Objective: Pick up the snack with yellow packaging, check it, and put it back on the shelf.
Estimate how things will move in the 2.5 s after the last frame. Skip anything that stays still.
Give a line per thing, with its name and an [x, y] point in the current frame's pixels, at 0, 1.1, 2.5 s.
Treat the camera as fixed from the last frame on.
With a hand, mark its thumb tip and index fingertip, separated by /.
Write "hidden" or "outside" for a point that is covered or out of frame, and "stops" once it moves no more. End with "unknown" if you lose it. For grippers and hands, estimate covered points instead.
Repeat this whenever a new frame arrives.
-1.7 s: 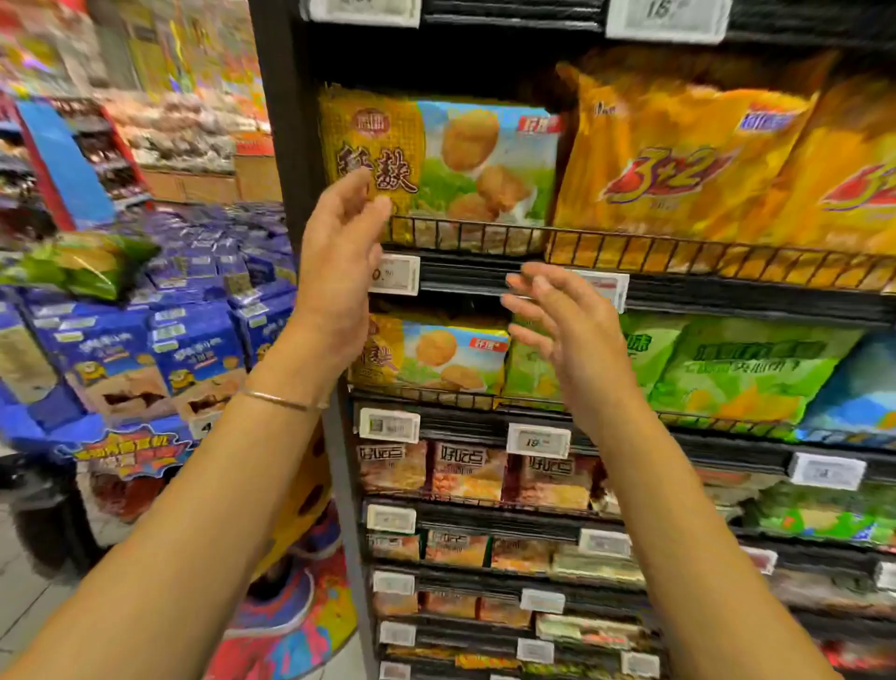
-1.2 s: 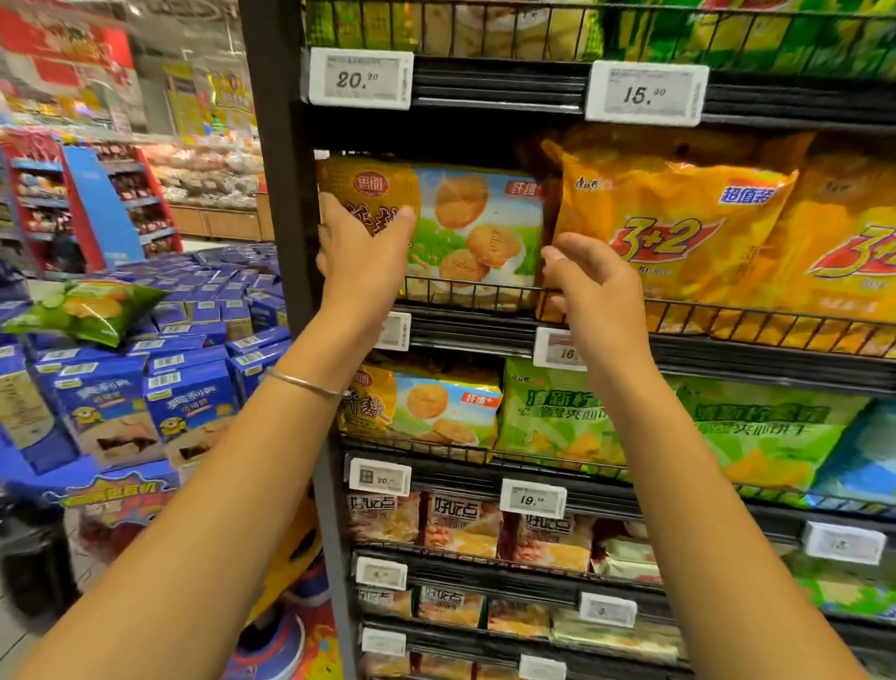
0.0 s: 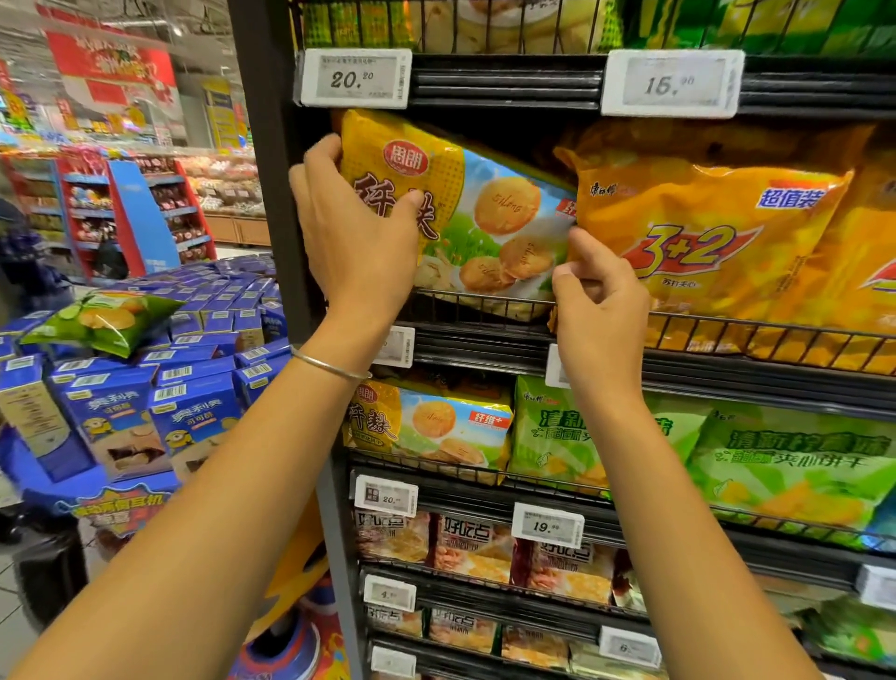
yellow biscuit pack: [455, 224] [369, 214] [402, 646]
left hand: [415, 187]/[344, 145] [289, 234]/[178, 203] [285, 610]/[330, 636]
right hand: [566, 264]/[576, 225] [521, 282]/[543, 222] [510, 563]/[479, 551]

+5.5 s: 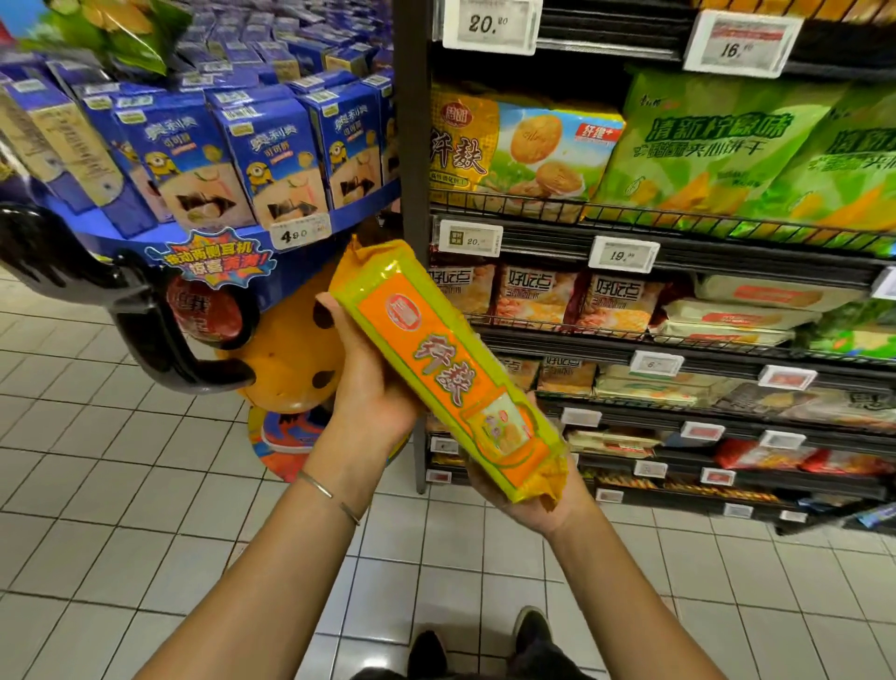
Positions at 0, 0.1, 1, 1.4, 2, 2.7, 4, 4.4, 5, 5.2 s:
yellow biscuit pack: hidden [458, 384] [475, 386] [490, 370] [503, 355] [506, 383] [516, 385] [530, 398] [530, 359] [523, 350]

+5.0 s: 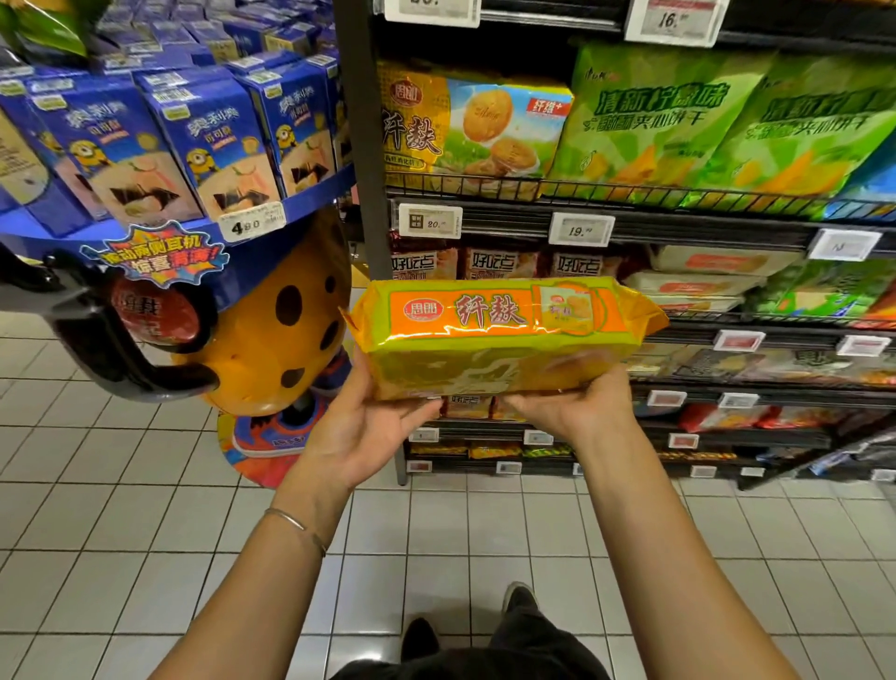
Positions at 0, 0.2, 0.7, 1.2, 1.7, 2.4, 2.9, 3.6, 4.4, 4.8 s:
yellow biscuit pack: [497, 336] [489, 329] [474, 318] [461, 309] [420, 302] [412, 332] [410, 328] [394, 295] [425, 336] [431, 360]
left hand: [373, 343]/[409, 339] [368, 326]/[399, 332] [368, 335]/[375, 321] [356, 325]/[343, 305] [326, 299]/[302, 269] [326, 303]/[310, 292] [241, 302]/[291, 301] [321, 309]/[290, 287] [300, 313]/[365, 325] [296, 301]/[365, 325]
right hand: [578, 328]/[530, 338] [566, 327]/[517, 342] [554, 336]/[511, 342] [550, 336]/[508, 342] [541, 329]/[507, 332] [545, 329]/[483, 343] [533, 294]/[524, 280] [569, 274]/[503, 308] [570, 280]/[512, 291] [536, 314]/[500, 326]

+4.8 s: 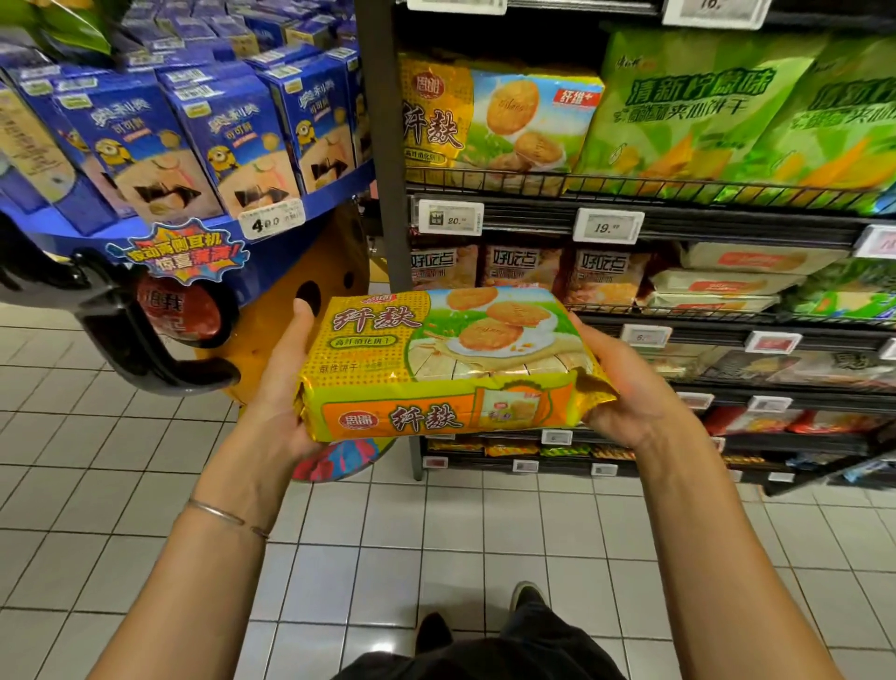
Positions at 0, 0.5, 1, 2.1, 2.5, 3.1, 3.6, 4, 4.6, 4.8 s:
yellow biscuit pack: [451, 362] [457, 368] [459, 371] [488, 355] [502, 359] [499, 385] [577, 359] [606, 185] outside outside
left hand: [316, 300]/[384, 325] [374, 326]/[394, 335] [357, 400]/[373, 330] [360, 323]/[410, 355] [387, 280]/[416, 299] [490, 395]/[488, 320] [546, 387]/[539, 323] [551, 198]/[461, 176] outside outside
right hand: [561, 315]/[522, 327] [559, 339]/[523, 348] [591, 360]/[567, 318] [603, 293]/[554, 297] [581, 372]/[552, 368] [570, 353]/[518, 373] [640, 300]/[602, 308] [716, 178]/[704, 148] outside outside

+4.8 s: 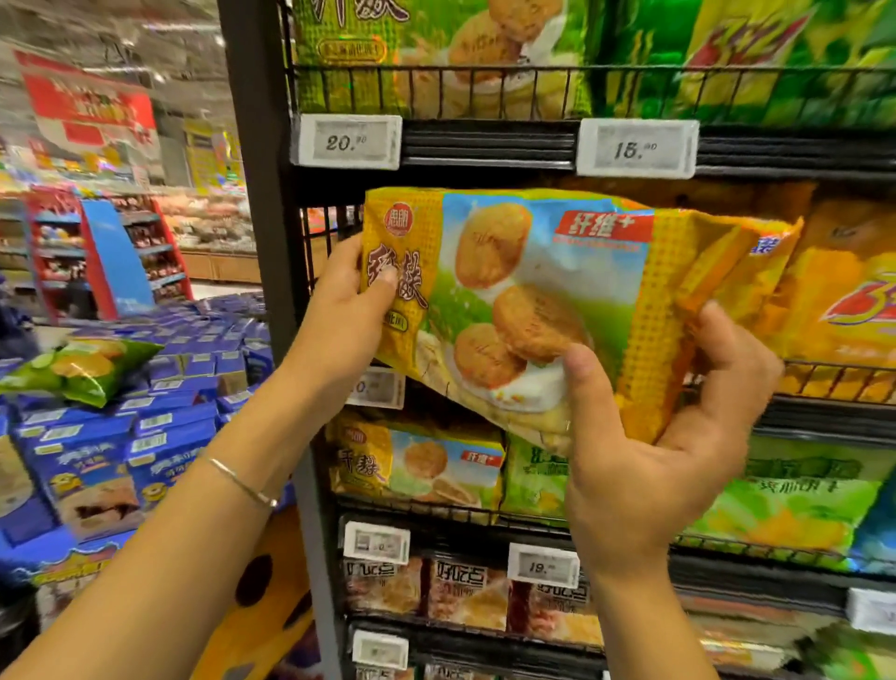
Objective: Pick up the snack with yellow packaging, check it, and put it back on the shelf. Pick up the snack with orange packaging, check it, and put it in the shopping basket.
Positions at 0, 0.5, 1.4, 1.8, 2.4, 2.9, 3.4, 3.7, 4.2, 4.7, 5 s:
yellow biscuit pack: [532, 308] [472, 278] [433, 258] [432, 256] [441, 267] [421, 282] [395, 285] stops
orange 3+2 cracker pack: [735, 280] [735, 280] [735, 280] [735, 280] [735, 280] [735, 280] [735, 280] [715, 284] [816, 276] outside outside
left hand: [389, 265]/[396, 235] [343, 238]/[329, 200] [474, 277]/[371, 199] [477, 293]/[414, 175] [482, 303]/[434, 201] [491, 307]/[446, 223] [538, 269]/[501, 219] [625, 280]/[576, 231] [599, 284]/[589, 253] [635, 249]/[625, 210] [653, 469]/[586, 382]
right hand: [584, 349]/[689, 317] [515, 305]/[596, 269] [489, 258]/[549, 220] [496, 257]/[551, 220] [523, 307]/[528, 284] [513, 312]/[535, 293] [713, 324]/[710, 305] [739, 293]/[776, 263] [778, 299]/[816, 261] [895, 315]/outside [807, 466]/[839, 402]

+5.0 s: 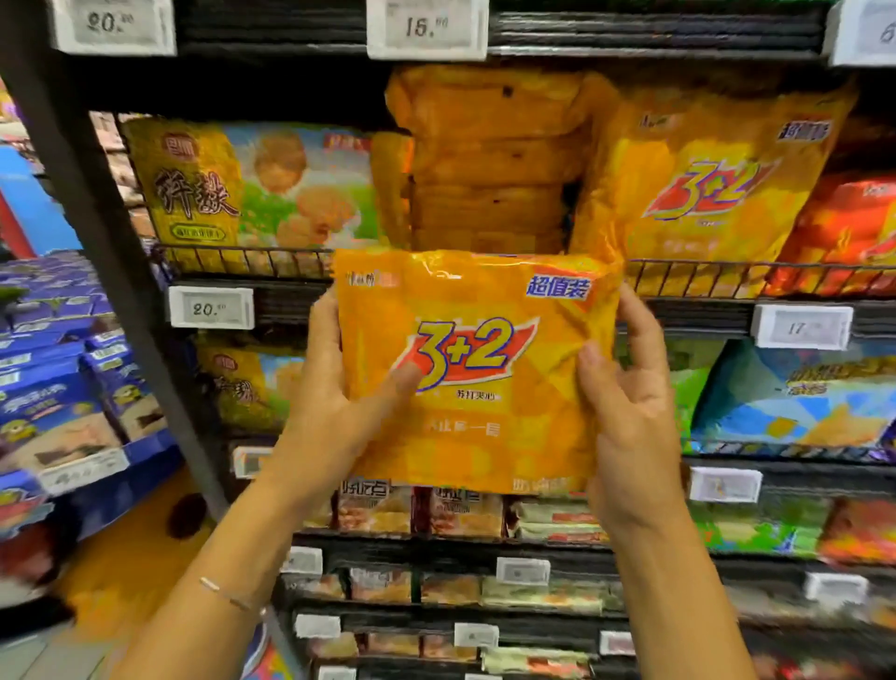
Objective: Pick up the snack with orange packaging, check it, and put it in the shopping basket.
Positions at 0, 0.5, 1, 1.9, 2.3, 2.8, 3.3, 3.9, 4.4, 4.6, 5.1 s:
orange 3+2 cracker pack: [473, 369] [479, 565] [473, 623] [486, 613] [496, 616] [496, 655] [500, 653] [494, 640] [474, 632] [469, 631] [502, 644]
left hand: [411, 350]/[375, 278] [429, 543]/[427, 508] [444, 651]/[421, 564] [403, 583]/[425, 560] [394, 568]/[442, 566] outside/[437, 585] outside/[438, 577] [467, 667]/[427, 564] [437, 674]/[429, 569] [434, 667]/[429, 576] [416, 621]/[458, 623]
right hand: [577, 344]/[608, 283] [537, 586]/[520, 518] [535, 649]/[525, 559] [571, 566]/[529, 563] [571, 579]/[528, 578] [582, 654]/[530, 579] [584, 668]/[543, 575] [567, 644]/[543, 564] [578, 559]/[552, 566] [574, 558]/[556, 590] [571, 530]/[549, 550]

